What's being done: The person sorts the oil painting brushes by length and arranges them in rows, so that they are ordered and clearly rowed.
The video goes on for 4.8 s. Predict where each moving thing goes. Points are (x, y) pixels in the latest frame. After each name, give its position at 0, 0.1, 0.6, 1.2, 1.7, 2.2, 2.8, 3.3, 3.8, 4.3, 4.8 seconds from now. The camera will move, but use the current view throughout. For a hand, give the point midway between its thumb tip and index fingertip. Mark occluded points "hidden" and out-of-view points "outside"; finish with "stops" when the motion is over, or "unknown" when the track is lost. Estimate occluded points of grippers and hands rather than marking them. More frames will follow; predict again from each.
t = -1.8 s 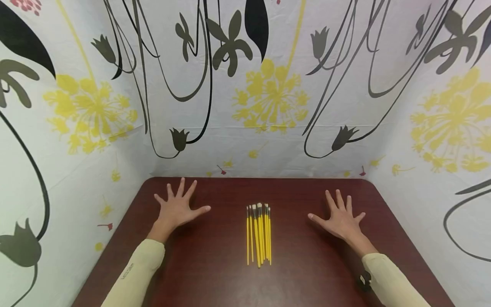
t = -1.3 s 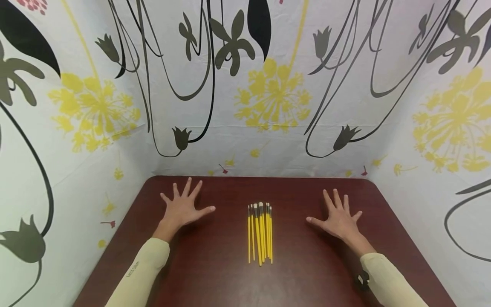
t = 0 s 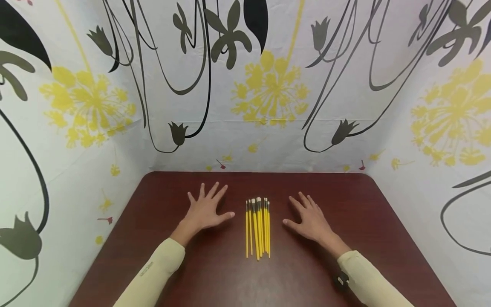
thin yellow paintbrush: (247, 229) (247, 229) (247, 229) (247, 229) (247, 229) (247, 228) (246, 228) (245, 229) (242, 229) (239, 217) (236, 203)
thin yellow paintbrush: (269, 229) (269, 229) (269, 229) (269, 229) (269, 229) (269, 229) (271, 232) (272, 233) (274, 231) (268, 218) (252, 206)
left hand: (234, 199) (237, 199) (247, 206) (250, 210) (250, 216) (249, 222) (247, 227) (249, 228) (247, 228) (242, 218) (240, 203)
right hand: (292, 209) (289, 211) (281, 217) (276, 222) (273, 224) (276, 224) (278, 228) (280, 230) (279, 229) (275, 216) (260, 203)

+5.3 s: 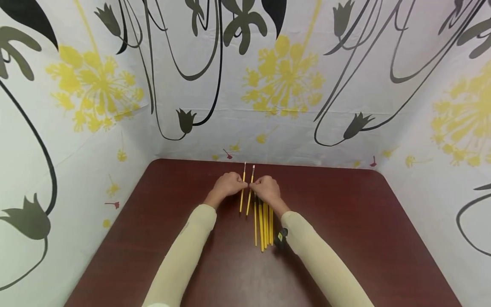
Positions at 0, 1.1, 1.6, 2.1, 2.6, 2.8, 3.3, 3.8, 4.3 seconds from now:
left hand: (246, 187) (243, 182) (245, 182) (245, 182) (243, 182) (244, 183) (245, 182) (256, 187) (260, 204)
right hand: (258, 190) (257, 183) (255, 182) (255, 182) (254, 183) (258, 186) (269, 194) (277, 204) (279, 209)

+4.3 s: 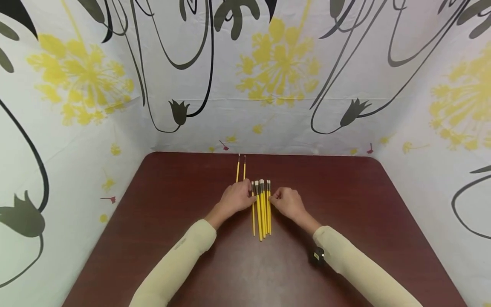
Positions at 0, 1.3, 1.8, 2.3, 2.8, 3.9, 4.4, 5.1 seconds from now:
thin yellow paintbrush: (253, 208) (252, 209) (252, 208) (251, 209) (248, 200) (233, 176) stops
thin yellow paintbrush: (269, 207) (272, 210) (273, 211) (274, 211) (273, 208) (251, 179) (249, 177) (246, 176)
left hand: (257, 195) (254, 207) (253, 207) (253, 208) (249, 201) (235, 177) (234, 175) (234, 173)
right hand: (276, 200) (279, 206) (279, 207) (279, 208) (279, 205) (258, 177) (255, 174) (253, 172)

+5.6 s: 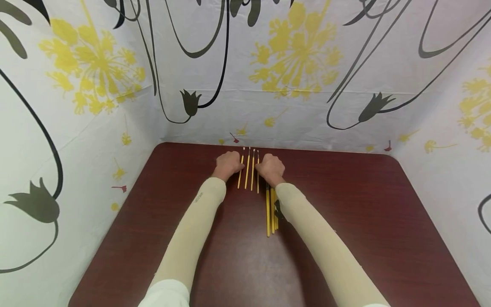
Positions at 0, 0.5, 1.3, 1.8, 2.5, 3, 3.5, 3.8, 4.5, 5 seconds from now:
medium yellow paintbrush: (277, 203) (277, 203) (277, 203) (277, 203) (278, 202) (280, 202) (281, 202) (281, 202) (285, 202) (288, 202)
left hand: (245, 168) (245, 168) (263, 174) (280, 193) (280, 197) (282, 197) (283, 196) (284, 196) stops
right hand: (265, 168) (265, 168) (278, 182) (286, 193) (284, 198) (288, 199) (288, 203) (288, 205) (293, 213) (296, 213)

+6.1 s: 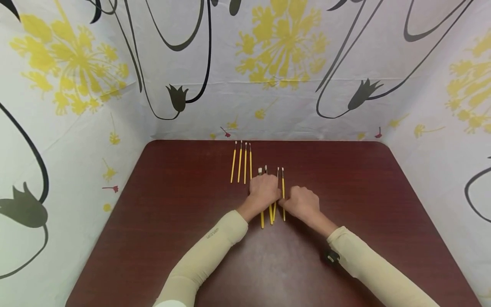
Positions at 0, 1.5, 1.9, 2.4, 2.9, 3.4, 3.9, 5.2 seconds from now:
medium yellow paintbrush: (276, 194) (246, 171) (233, 166) (227, 163) stops
medium yellow paintbrush: (284, 194) (267, 175) (260, 168) (253, 164) stops
left hand: (279, 191) (247, 171) (236, 166) (230, 162) (230, 161) (231, 161) stops
right hand: (291, 204) (274, 186) (267, 179) (259, 175) (257, 173) (257, 173) (258, 172) (269, 170)

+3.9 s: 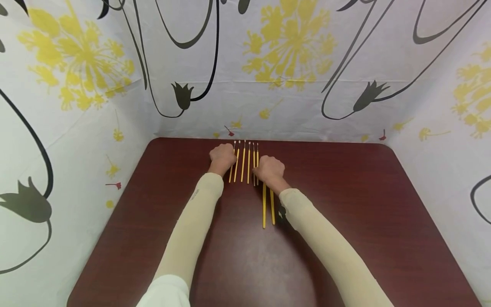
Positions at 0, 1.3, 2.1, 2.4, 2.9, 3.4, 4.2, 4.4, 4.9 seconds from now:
left hand: (237, 159) (238, 158) (261, 185) (261, 194) (267, 199) stops
right hand: (262, 172) (273, 170) (278, 190) (280, 195) (279, 199) stops

